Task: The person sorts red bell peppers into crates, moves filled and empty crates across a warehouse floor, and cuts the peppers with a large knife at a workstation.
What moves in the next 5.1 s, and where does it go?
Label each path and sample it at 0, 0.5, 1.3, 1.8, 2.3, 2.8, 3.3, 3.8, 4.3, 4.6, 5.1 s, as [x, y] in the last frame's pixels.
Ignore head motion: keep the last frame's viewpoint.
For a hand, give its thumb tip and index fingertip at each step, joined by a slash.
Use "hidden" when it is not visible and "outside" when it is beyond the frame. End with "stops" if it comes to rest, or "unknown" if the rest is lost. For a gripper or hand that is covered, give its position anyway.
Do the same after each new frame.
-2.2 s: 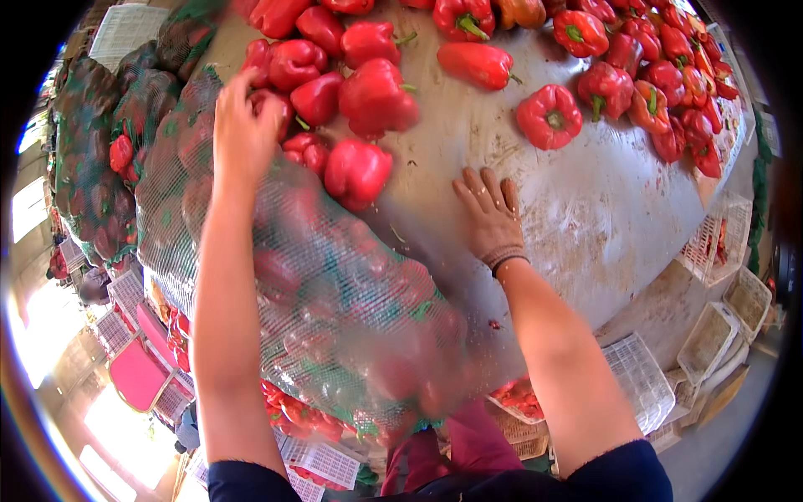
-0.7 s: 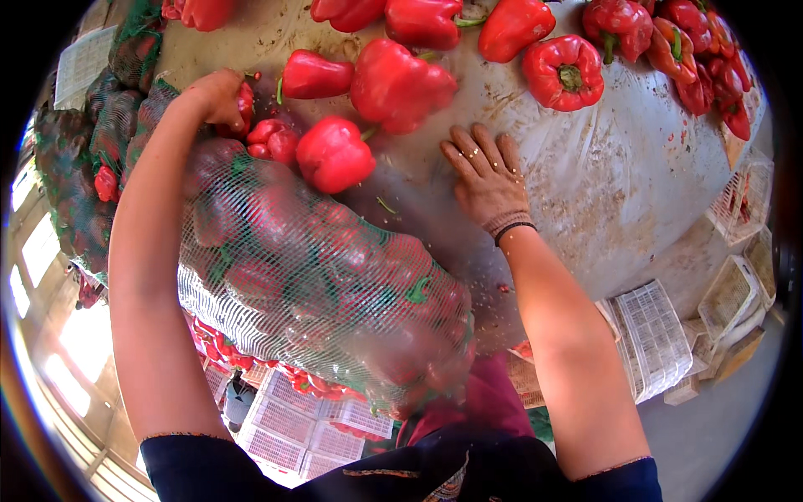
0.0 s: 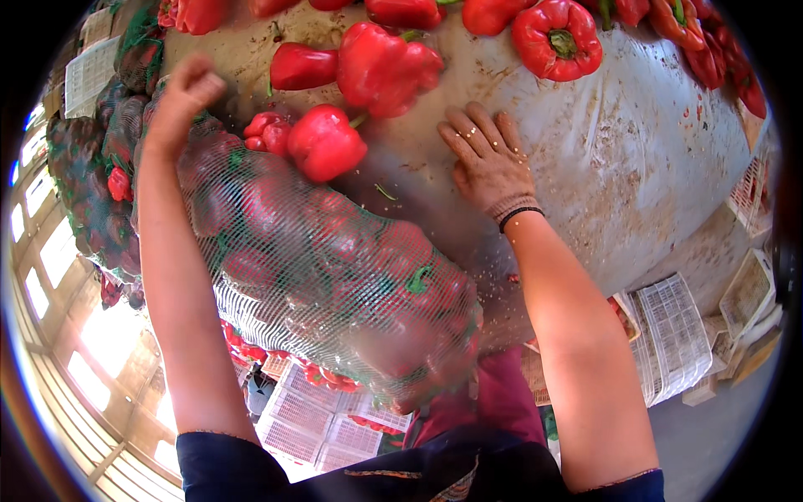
round red pepper: [326, 142] [326, 142] [348, 146] [379, 121] outside outside outside outside outside outside hidden
large red pepper: [386, 69] [386, 69] [386, 69] [386, 69] outside hidden hidden hidden hidden hidden hidden
dark red pepper: hidden hidden [247, 8] [247, 8] [247, 8] [247, 8] [247, 8] [320, 4] [342, 18] outside hidden
tapered red pepper: [302, 67] [302, 67] [302, 67] [302, 67] [302, 67] [302, 67] [302, 67] outside [423, 0] outside hidden
blocky red pepper: [198, 13] [198, 13] [198, 13] [198, 13] [198, 13] [198, 13] outside outside outside outside hidden
left hand: [220, 82]/[216, 58] [269, 152]/[280, 112] [367, 144]/[308, 88] [330, 130]/[343, 114] [325, 5]/outside unknown
right hand: [473, 157]/[451, 127] [474, 155]/[450, 128] [467, 162]/[448, 129] [467, 161]/[454, 129] [461, 170]/[447, 133] [474, 170]/[455, 130] [471, 169]/[452, 132] [474, 170]/[453, 130] [477, 175]/[459, 134] [466, 171]/[445, 130] [479, 138]/[455, 104]

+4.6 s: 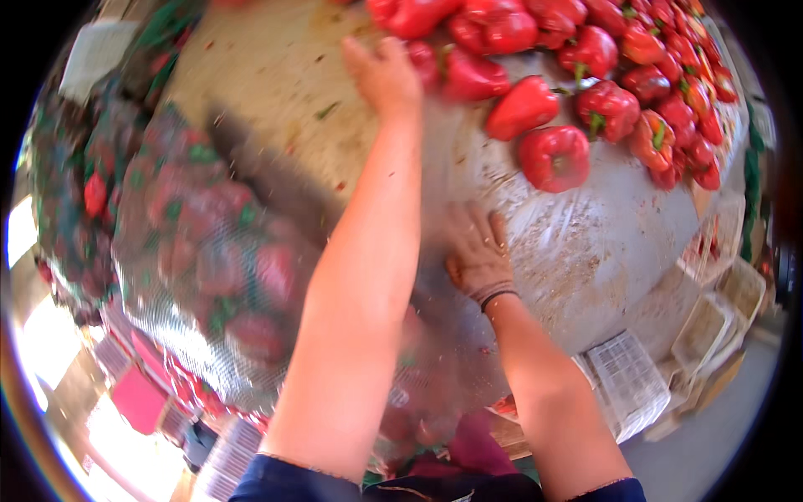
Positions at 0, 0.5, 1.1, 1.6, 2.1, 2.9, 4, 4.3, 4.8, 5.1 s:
green mesh sack of peppers: [245, 282] [245, 282] [340, 306] [341, 333] [346, 300] [344, 335] [364, 359] [349, 341] [274, 376] [240, 363]
left hand: [389, 40]/[354, 36] [303, 422]/[265, 413] [279, 397]/[270, 397] [289, 403]/[273, 393] [278, 399]/[269, 388] [263, 380]/[265, 365] [330, 382]/[310, 366] [338, 380]/[311, 364] [290, 407]/[287, 401] [215, 311]/[192, 303]
right hand: [458, 257]/[447, 221] [475, 231]/[462, 200] [454, 316]/[445, 309] [460, 366]/[452, 359] [495, 427]/[495, 418] [442, 364]/[428, 345] [513, 379]/[503, 358] [501, 436]/[523, 430] [313, 386]/[283, 376] [319, 379]/[294, 368]

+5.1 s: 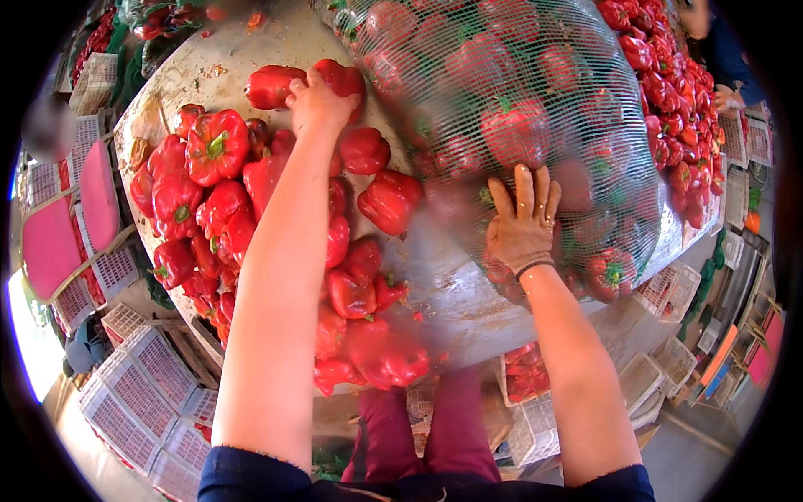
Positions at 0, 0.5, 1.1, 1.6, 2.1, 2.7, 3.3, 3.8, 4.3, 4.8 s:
large lobed red pepper: [217, 147] [217, 147] [224, 136] [217, 228] [314, 374] [403, 431] [363, 436] [328, 453] [315, 455] [326, 414]
glossy red pepper: [339, 85] [357, 109] [451, 290] stops
left hand: [350, 96]/[309, 74] [355, 89]/[331, 87] [242, 138]/[212, 111] [187, 243]/[196, 208] [296, 381]/[307, 349] [388, 479]/[369, 428] [373, 437]/[346, 426] [342, 454]/[312, 449] [313, 457]/[298, 451] [305, 423]/[299, 407]
right hand: [500, 214]/[496, 183] [506, 212]/[501, 185] [506, 212]/[498, 185] [512, 206]/[502, 177] [509, 213]/[512, 183] [422, 438]/[414, 401] [383, 438]/[363, 421] [342, 444]/[322, 424] [325, 447]/[313, 434] [334, 431]/[313, 401]

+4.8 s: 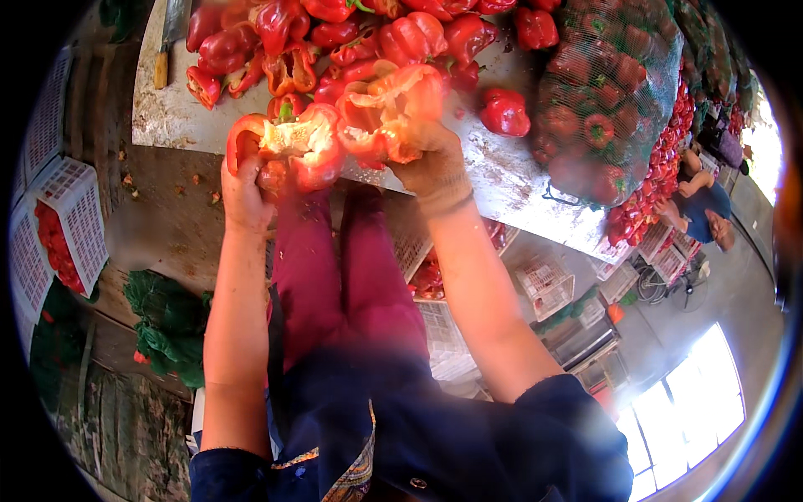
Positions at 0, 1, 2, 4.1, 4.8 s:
large lobed red pepper: [345, 128] [405, 132] [388, 130] [415, 148] [486, 293]
left hand: [258, 151]/[261, 124] [401, 139]/[381, 133] [366, 109]/[340, 86] [179, 194]/[175, 189] [298, 219]/[306, 196]
right hand: [409, 130]/[387, 78] [440, 106]/[422, 92] [431, 124]/[428, 120] [452, 187]/[414, 107] [489, 308]/[498, 268]

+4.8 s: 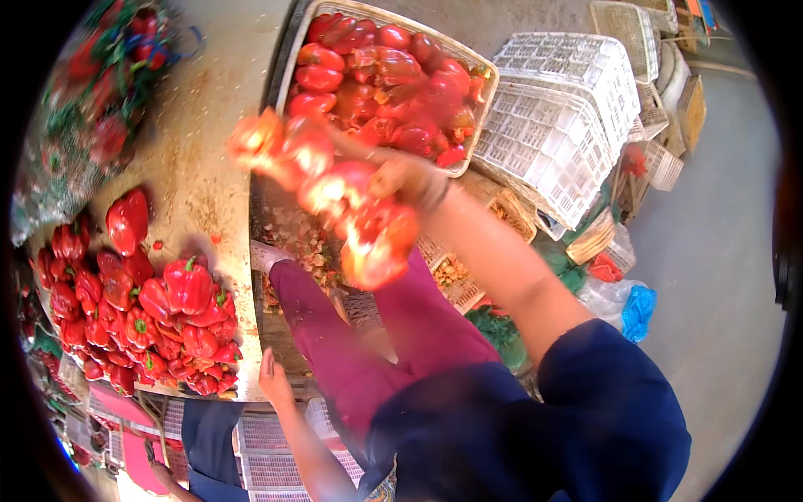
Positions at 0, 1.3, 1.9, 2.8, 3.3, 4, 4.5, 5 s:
left hand: [280, 369]/[270, 352] [334, 90]/[336, 61] [360, 55]/[342, 23] [364, 57]/[348, 30] [382, 89]/[392, 61] [256, 203]/[259, 194] [207, 169]/[209, 169] [230, 157]/[235, 156]
right hand: [366, 197]/[305, 136] [371, 106]/[354, 92] [413, 74]/[417, 40] [423, 80]/[430, 52] [429, 112]/[435, 90] [479, 220]/[473, 209] [473, 302]/[468, 298] [527, 261]/[531, 249]

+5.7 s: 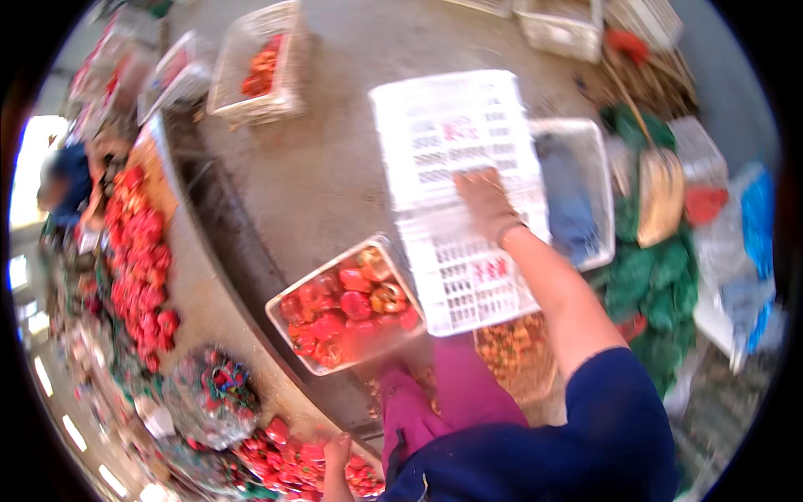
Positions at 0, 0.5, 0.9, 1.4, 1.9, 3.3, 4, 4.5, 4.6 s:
white crate of cut peppers: [348, 307] [348, 307] [348, 307] [348, 307] [348, 307] [380, 254] [434, 174] [462, 164] [462, 164]
stack of empty white crates: [462, 201] [473, 179] [430, 137] [269, 138] [246, 145] [273, 141] stops
white crate with blue cloth: [571, 195] [571, 195] [571, 195] [571, 195] [571, 195] [571, 195] [571, 195] [574, 208] [567, 211]
left hand: [345, 437]/[346, 434] [356, 453]/[358, 449] [362, 441]/[365, 440] [428, 415]/[432, 413] [426, 460]/[423, 455] [289, 302]/[300, 303] [322, 238]/[318, 236] [515, 214]/[503, 215] [514, 212]/[502, 215]
right hand: [475, 208]/[462, 181] [480, 180]/[462, 156] [398, 113]/[372, 92] [241, 134]/[227, 141] [242, 152]/[224, 157] [424, 225]/[425, 220] [502, 202]/[503, 184] [564, 296]/[567, 301] [564, 291]/[561, 292]

